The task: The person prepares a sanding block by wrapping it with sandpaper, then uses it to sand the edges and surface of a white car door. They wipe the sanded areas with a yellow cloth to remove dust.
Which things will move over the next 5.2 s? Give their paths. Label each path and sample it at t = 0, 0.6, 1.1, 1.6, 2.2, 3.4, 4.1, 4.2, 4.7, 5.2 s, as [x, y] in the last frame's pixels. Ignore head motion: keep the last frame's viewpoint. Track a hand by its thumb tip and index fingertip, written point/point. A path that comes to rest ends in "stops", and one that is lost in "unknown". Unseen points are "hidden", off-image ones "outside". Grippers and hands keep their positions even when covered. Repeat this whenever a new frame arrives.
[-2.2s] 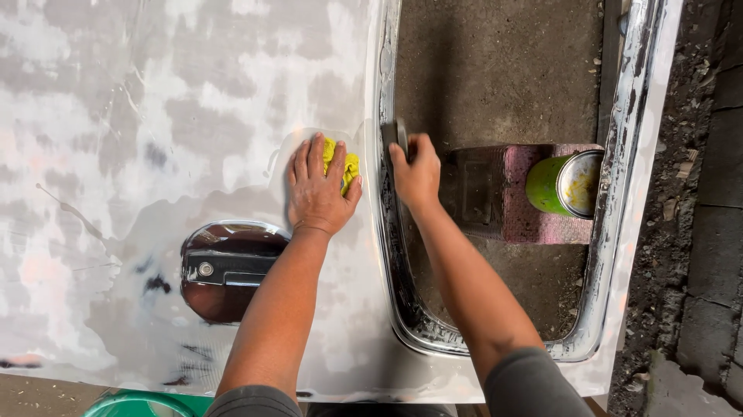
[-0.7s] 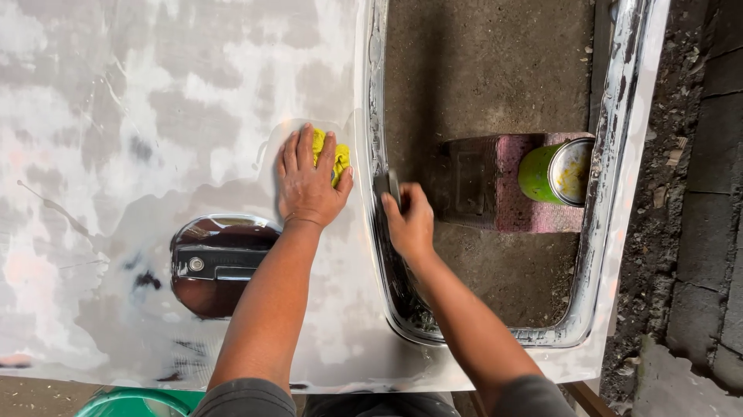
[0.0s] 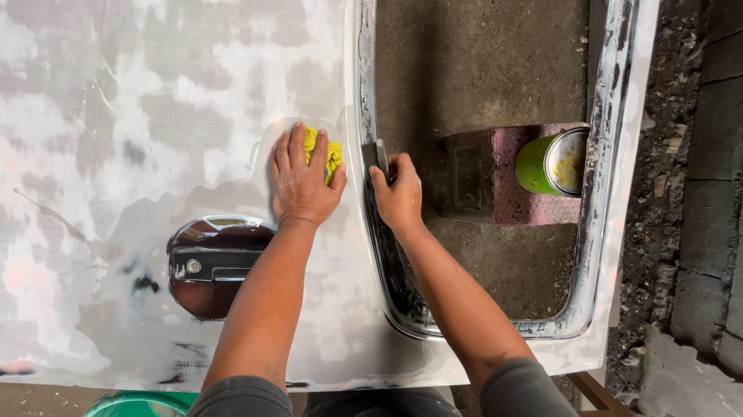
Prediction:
yellow cloth: [320, 154] [321, 156] [319, 155] [321, 154] [320, 153] [319, 155] [319, 182] stops
sanding block wrapped in dark sandpaper: [378, 161] [387, 178] [386, 158] [382, 150] [381, 178] [387, 224] [374, 204] [367, 173] [365, 175] [368, 184]
left hand: [341, 167]/[322, 132] [342, 168]/[323, 134] [342, 169]/[323, 134] [341, 169]/[323, 134] [341, 167]/[323, 134] [339, 170]/[322, 137] [337, 198]/[324, 167] stops
right hand: [374, 169]/[389, 168] [379, 185]/[394, 184] [382, 166]/[396, 162] [378, 158]/[393, 153] [375, 184]/[389, 179] [380, 229]/[394, 226] [369, 208]/[384, 206] [364, 177]/[379, 172] [361, 180]/[377, 175] [363, 187]/[379, 183]

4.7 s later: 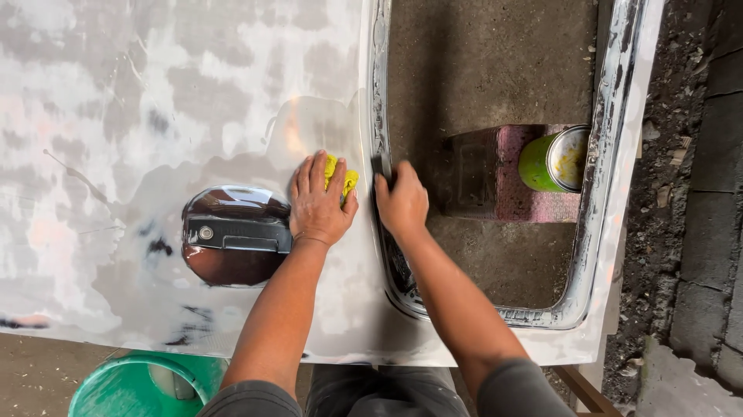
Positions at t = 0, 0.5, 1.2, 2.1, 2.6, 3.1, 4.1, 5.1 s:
sanding block wrapped in dark sandpaper: [383, 171] [384, 181] [386, 173] [406, 257] [406, 267] [405, 259] [386, 191] [401, 263]
right hand: [379, 176]/[394, 172] [380, 184]/[395, 181] [381, 178]/[397, 174] [402, 263]/[415, 258] [401, 271]/[414, 262] [401, 268]/[413, 258] [382, 200]/[398, 190] [400, 270]/[412, 262]

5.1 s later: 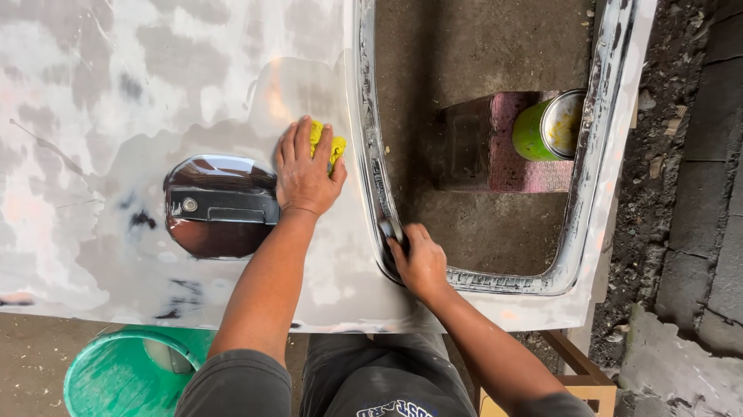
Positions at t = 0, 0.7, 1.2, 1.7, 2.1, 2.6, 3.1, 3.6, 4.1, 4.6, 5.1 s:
yellow cloth: [324, 140] [323, 137] [393, 196] [386, 98] [386, 214] [377, 262] [314, 235] [317, 241] [336, 251] [310, 246] [314, 247]
sanding block wrapped in dark sandpaper: [394, 235] [381, 193] [417, 213] [420, 209] [435, 214] [415, 231] [386, 253] [407, 268] [398, 278] stops
left hand: [341, 160]/[330, 126] [338, 156]/[328, 124] [386, 208]/[398, 185] [386, 113]/[389, 81] [387, 240]/[391, 209] [357, 275]/[373, 259] [305, 259]/[304, 229] [312, 261]/[306, 231] [340, 273]/[337, 248] [306, 262]/[304, 235] [310, 260]/[306, 233]
right hand: [392, 242]/[405, 234] [376, 200]/[390, 196] [414, 212]/[419, 215] [417, 211]/[419, 207] [434, 212]/[434, 207] [419, 236]/[420, 227] [386, 261]/[393, 246] [410, 274]/[416, 262] [394, 286]/[402, 274] [394, 281]/[402, 269] [393, 278]/[399, 264]

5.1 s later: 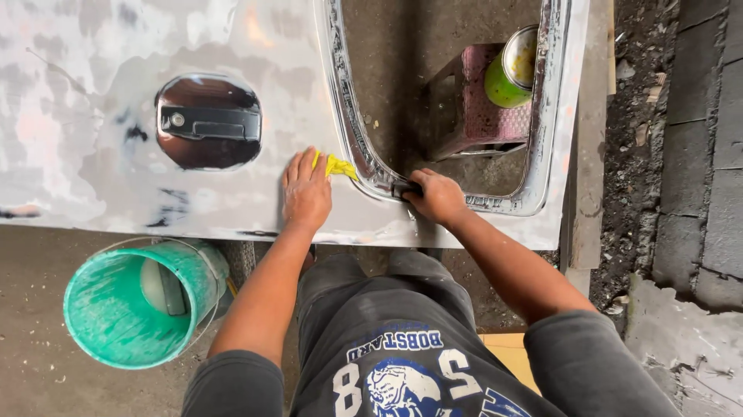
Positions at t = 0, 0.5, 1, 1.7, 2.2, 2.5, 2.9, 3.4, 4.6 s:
yellow cloth: [332, 166] [330, 165] [330, 166] [333, 167] [334, 167] [334, 165] [376, 173] [363, 171] [376, 181]
sanding block wrapped in dark sandpaper: [406, 189] [400, 186] [369, 174] [395, 187] [396, 187] [368, 168] [417, 182] [433, 163] [461, 201]
left hand: [329, 179]/[324, 152] [328, 179]/[323, 153] [329, 180]/[322, 154] [330, 181]/[325, 156] [332, 181]/[327, 155] [335, 183]/[324, 155] [368, 179]/[377, 168] [378, 184]/[379, 169] [385, 195]/[385, 182]
right hand: [405, 193]/[410, 179] [396, 193]/[401, 178] [362, 180]/[376, 173] [388, 194]/[399, 186] [390, 194]/[402, 184] [362, 176]/[375, 170] [406, 189]/[423, 180] [436, 169]/[435, 168] [467, 203]/[469, 195]

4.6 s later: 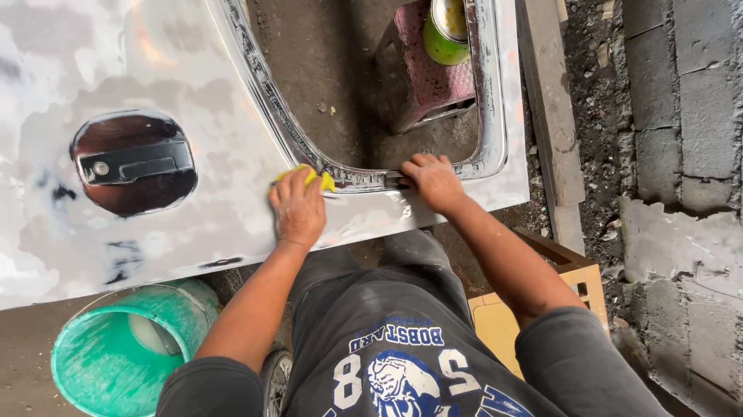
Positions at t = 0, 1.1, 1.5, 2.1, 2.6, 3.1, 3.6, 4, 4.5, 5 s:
yellow cloth: [306, 178] [418, 181] [379, 184] [453, 191] [365, 186] [368, 174] [372, 175] [370, 179] [413, 171] [437, 193]
sanding block wrapped in dark sandpaper: [399, 180] [465, 160] [485, 163] [486, 171] [488, 163] [464, 168] [461, 169] [490, 173] [475, 162] [466, 164]
left hand: [319, 191]/[316, 177] [436, 206]/[436, 180] [384, 204]/[387, 185] [465, 209]/[466, 192] [370, 199]/[365, 185] [376, 191]/[367, 174] [380, 192]/[372, 175] [380, 193]/[371, 177] [438, 185]/[427, 163] [434, 173]/[436, 166]
right hand: [405, 181]/[406, 172] [460, 171]/[470, 157] [493, 169]/[489, 160] [498, 182]/[485, 172] [503, 186]/[489, 170] [467, 188]/[460, 171] [468, 195]/[459, 170] [498, 182]/[494, 166] [481, 166]/[481, 158] [462, 165]/[469, 146]

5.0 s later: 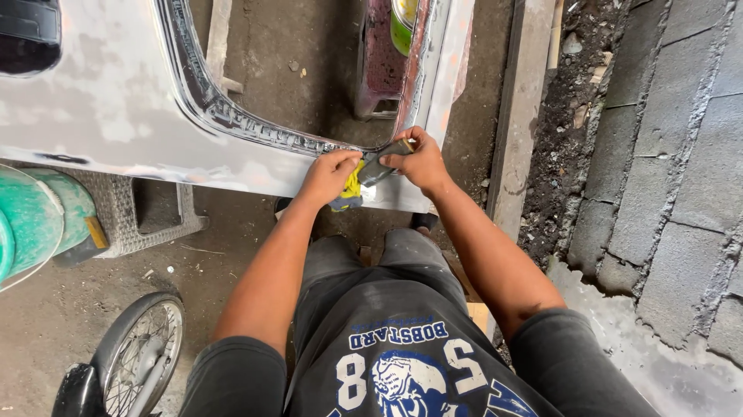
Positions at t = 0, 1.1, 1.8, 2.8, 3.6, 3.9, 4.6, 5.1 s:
yellow cloth: [351, 183] [285, 147] [290, 151] [290, 149] [292, 151] [298, 154] [294, 150] [292, 151]
sanding block wrapped in dark sandpaper: [385, 162] [373, 174] [365, 177] [375, 173] [350, 168] [360, 174] [333, 166] [348, 169]
left hand: [353, 161]/[358, 155] [282, 157]/[269, 140] [286, 161]/[274, 144] [294, 169]/[272, 139] [305, 170]/[295, 144] [309, 174]/[301, 145] [302, 171]/[289, 143] [299, 171]/[286, 145]
right hand: [381, 161]/[394, 144] [382, 184]/[378, 172] [374, 189]/[369, 176] [385, 185]/[380, 171] [359, 181]/[354, 169] [374, 187]/[367, 173] [349, 180]/[341, 166] [357, 182]/[351, 169]

